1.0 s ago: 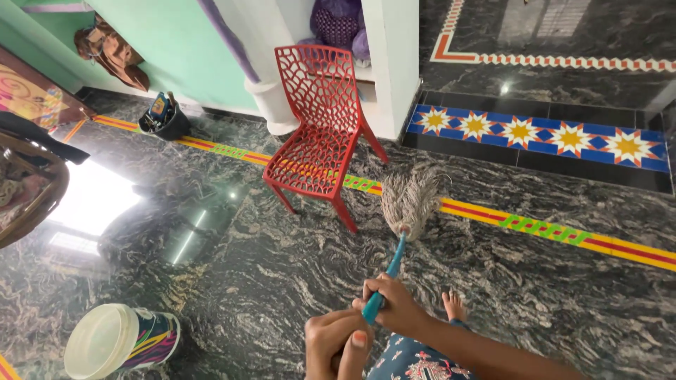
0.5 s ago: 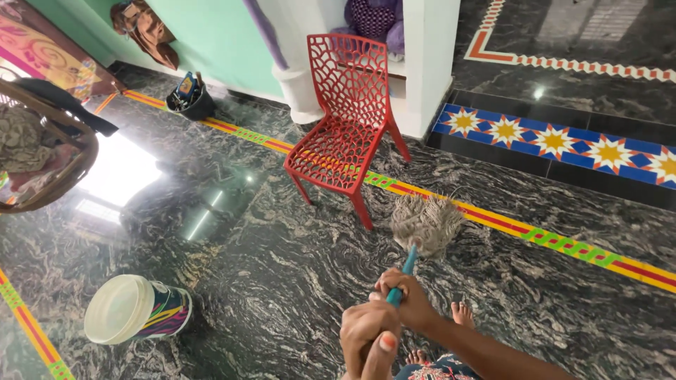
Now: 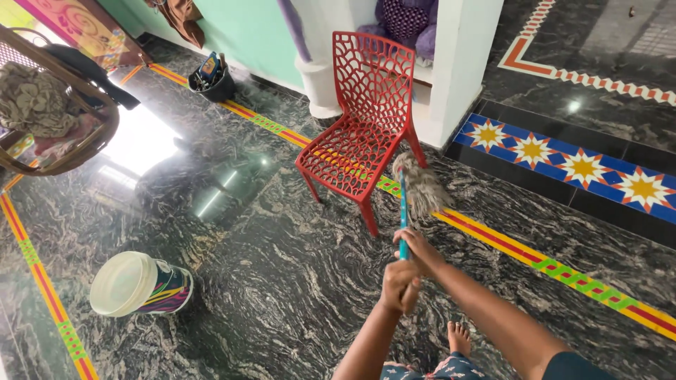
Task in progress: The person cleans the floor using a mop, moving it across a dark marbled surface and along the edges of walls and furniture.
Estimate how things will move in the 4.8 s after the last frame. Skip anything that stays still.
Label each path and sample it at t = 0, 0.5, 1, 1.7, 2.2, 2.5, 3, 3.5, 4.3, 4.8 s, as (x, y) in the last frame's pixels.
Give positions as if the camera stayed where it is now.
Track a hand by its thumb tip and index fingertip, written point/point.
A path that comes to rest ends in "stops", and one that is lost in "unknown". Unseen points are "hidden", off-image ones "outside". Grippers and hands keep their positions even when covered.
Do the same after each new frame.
string mop with teal handle: (405, 182) (397, 186) (370, 254) (380, 177) (379, 184) (364, 213) (357, 253) (380, 194) (412, 299) (449, 229)
left hand: (417, 280)/(413, 285) (413, 306)/(413, 314) outside (422, 255)/(421, 256) (427, 272)/(422, 277) (398, 299)/(395, 311) outside (391, 329)/(390, 320) (269, 334)/(288, 358) (433, 378)/(430, 371)
right hand: (395, 253)/(396, 239) (393, 267)/(392, 254) (365, 332)/(376, 338) (396, 235)/(391, 226) (409, 240)/(403, 233) (365, 270)/(374, 267) (342, 304)/(359, 311) (377, 265)/(386, 263) (348, 310)/(361, 317) (422, 270)/(430, 278)

